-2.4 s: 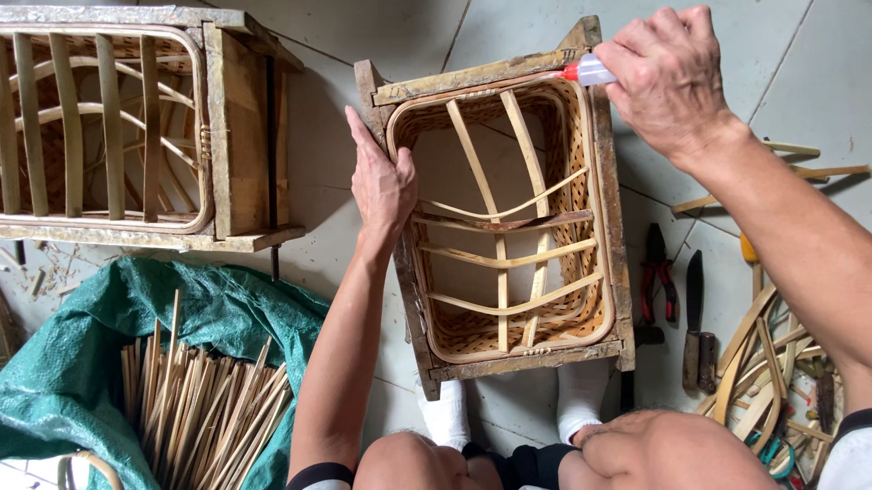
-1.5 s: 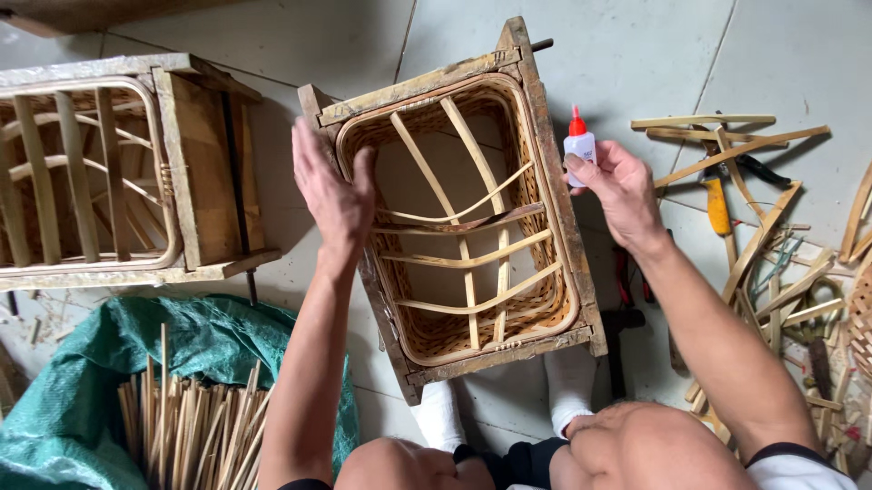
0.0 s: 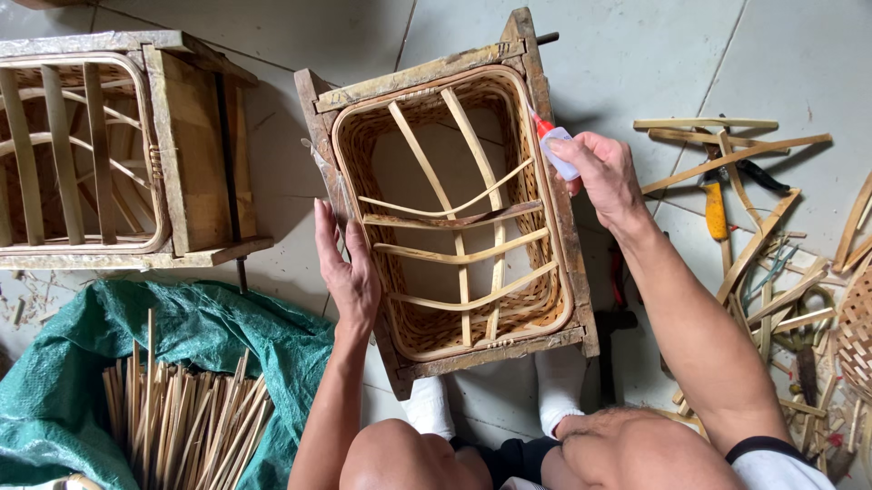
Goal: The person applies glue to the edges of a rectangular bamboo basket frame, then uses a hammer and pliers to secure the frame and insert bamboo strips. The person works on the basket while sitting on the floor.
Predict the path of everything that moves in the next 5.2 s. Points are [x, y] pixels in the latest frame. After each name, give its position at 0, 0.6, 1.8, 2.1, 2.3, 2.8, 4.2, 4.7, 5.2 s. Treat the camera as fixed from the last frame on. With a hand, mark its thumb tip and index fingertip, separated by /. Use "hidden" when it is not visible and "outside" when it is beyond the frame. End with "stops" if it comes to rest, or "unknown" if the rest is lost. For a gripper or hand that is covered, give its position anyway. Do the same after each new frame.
woven bamboo basket in wooden mold: [447, 218] [444, 215] [446, 213] [445, 215] [442, 213] [446, 219] [454, 239] stops
glue bottle with red cap: [559, 150] [561, 189] [586, 282] [581, 278] [585, 294] [594, 321] [592, 345] [575, 354] [552, 356]
left hand: [353, 223]/[314, 197] [353, 227]/[343, 205] [376, 227]/[319, 204] [384, 230]/[319, 206] [383, 230]/[318, 206] [385, 229]/[326, 204] [394, 325]/[364, 290] [396, 326]/[364, 288] [404, 362]/[379, 316]
right hand: [559, 140]/[562, 161] [562, 183]/[564, 196] [588, 282]/[585, 289] [583, 275]/[582, 286] [588, 293]/[587, 300] [597, 321]/[593, 327] [609, 364]/[596, 330] [583, 365]/[574, 338] [563, 374]/[551, 340]

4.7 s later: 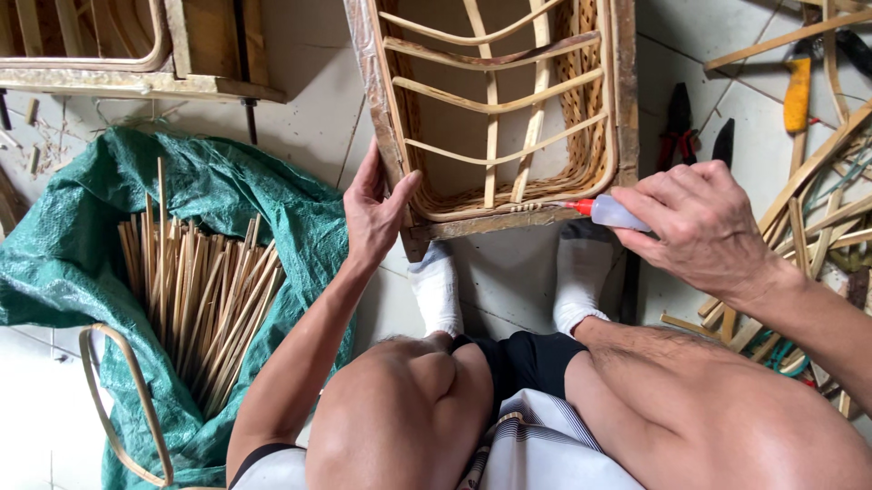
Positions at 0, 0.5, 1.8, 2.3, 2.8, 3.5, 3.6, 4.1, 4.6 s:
woven bamboo basket in wooden mold: [493, 79] [499, 72] [484, 71] [488, 66] [491, 67] [479, 61] [480, 57] [482, 52] [489, 45]
glue bottle with red cap: [613, 212] [587, 212] [495, 217] [460, 149] [387, 131] [370, 60] [369, 62] [355, 33] outside
left hand: [414, 176]/[382, 133] [418, 215]/[395, 167] [403, 220]/[386, 180] [404, 225]/[384, 180] [405, 222]/[387, 183] [402, 220]/[382, 178] [402, 219]/[382, 177] [404, 217]/[384, 173] [409, 219]/[388, 173]
right hand: [619, 227]/[617, 191] [595, 234]/[589, 191] [500, 231]/[498, 199] [480, 157]/[458, 124] [400, 110]/[371, 107] [374, 31]/[351, 30] [373, 36]/[348, 36] [354, 3]/[333, 3] outside

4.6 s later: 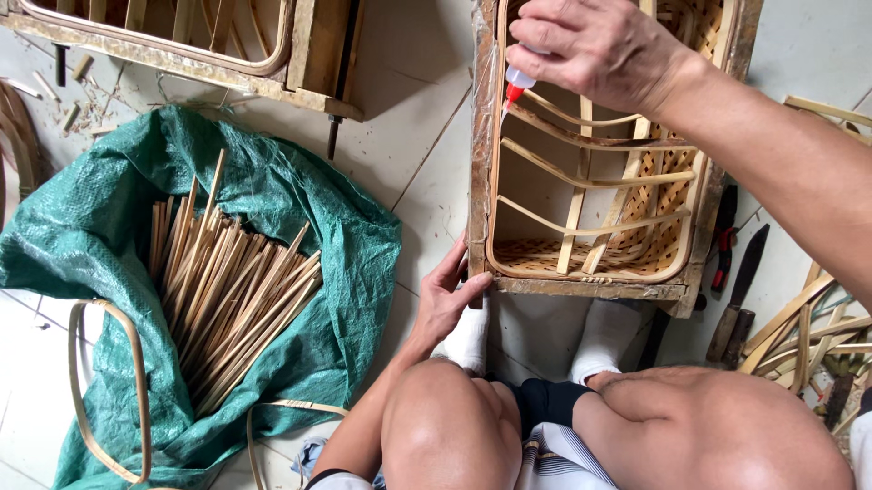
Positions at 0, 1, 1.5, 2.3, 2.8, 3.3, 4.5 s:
woven bamboo basket in wooden mold: [606, 147] [608, 132] [606, 130] [604, 134] [601, 133] [599, 137] [584, 136]
glue bottle with red cap: [519, 78] outside outside outside outside outside outside
right hand: [536, 51]/[520, 53] outside outside outside outside outside outside

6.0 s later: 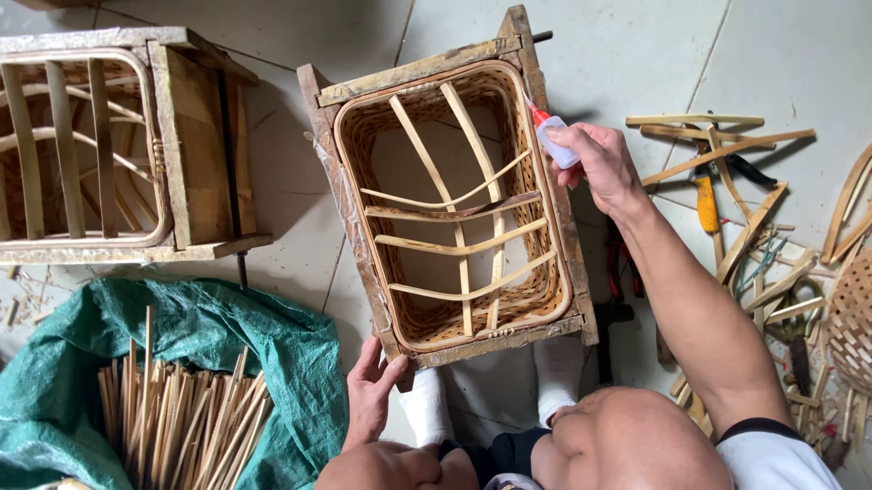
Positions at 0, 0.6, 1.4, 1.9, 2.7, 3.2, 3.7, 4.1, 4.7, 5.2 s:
woven bamboo basket in wooden mold: [450, 207] [450, 206] [448, 206] [445, 206] [449, 173] [463, 172] [460, 177] [459, 177] [470, 181] [476, 180]
glue bottle with red cap: [556, 140] [568, 194] [576, 246] [584, 278] [591, 299] [596, 318] [579, 315] [599, 318] [552, 324] [506, 333]
left hand: [402, 361]/[389, 325] [403, 362]/[388, 325] [402, 365]/[389, 330] [404, 356]/[391, 332] [429, 330]/[364, 277] [414, 313]/[376, 273] [413, 315]/[381, 275] [412, 317]/[377, 276] [409, 314]/[374, 276] [388, 308]/[368, 279]
right hand: [559, 131]/[553, 148] [571, 189]/[566, 201] [580, 239]/[574, 252] [589, 269]/[579, 279] [596, 295]/[587, 299] [592, 329]/[603, 295] [589, 328]/[583, 293] [606, 326]/[604, 295] [563, 333]/[557, 301] [519, 339]/[511, 310]

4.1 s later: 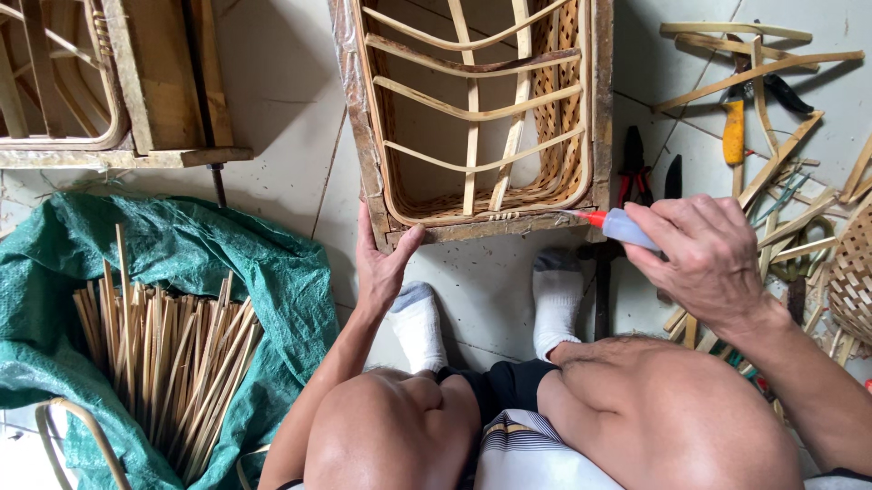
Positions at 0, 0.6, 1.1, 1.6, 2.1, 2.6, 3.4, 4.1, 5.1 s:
woven bamboo basket in wooden mold: [474, 79] [486, 85] [492, 85] [490, 88] [496, 82] [464, 67] [497, 74] outside [518, 48]
glue bottle with red cap: [627, 229] [579, 233] [533, 237] [505, 238] [519, 209] outside outside stops
black-bladed knife with wooden handle: [673, 180] [673, 180] [673, 180] [673, 180] [673, 180] [673, 180] [673, 180] [673, 180] [662, 199]
left hand: [418, 231]/[379, 188] [414, 229]/[376, 189] [390, 224]/[368, 193] [384, 225]/[363, 193] [377, 225]/[365, 194] [310, 133]/[335, 123] outside [240, 55]/outside [545, 236]/[549, 175]
right hand: [629, 242]/[633, 206] [582, 249]/[581, 212] [536, 252]/[531, 219] [509, 252]/[501, 217] [523, 235]/[518, 192] [713, 7]/outside outside [758, 24]/outside [658, 207]/[675, 200]

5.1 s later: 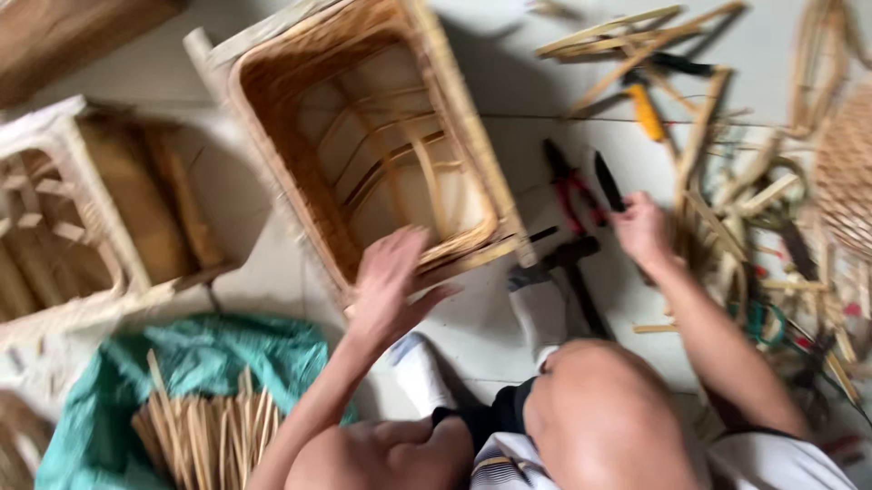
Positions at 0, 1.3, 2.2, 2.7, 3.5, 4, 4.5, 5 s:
woven bamboo basket in wooden mold: [371, 143] [375, 177] [375, 166] [370, 171] [381, 175] [373, 178] [348, 195] [348, 183]
black-bladed knife with wooden handle: [619, 204] [479, 284] [503, 288] [495, 282] [312, 366] [324, 377] [257, 189] hidden
left hand: [446, 294]/[423, 241] [460, 278]/[460, 240] [469, 278]/[465, 242] [468, 281]/[464, 241] [333, 288]/[307, 261] [348, 284]/[306, 259] [334, 256]/[270, 234] [328, 247]/[271, 224]
right hand: [608, 216]/[623, 205] [515, 290]/[500, 258] [517, 253]/[538, 272] [519, 261]/[527, 262] [371, 349]/[367, 312] [389, 355]/[373, 313] [306, 169]/[298, 161] [320, 301]/[312, 283]

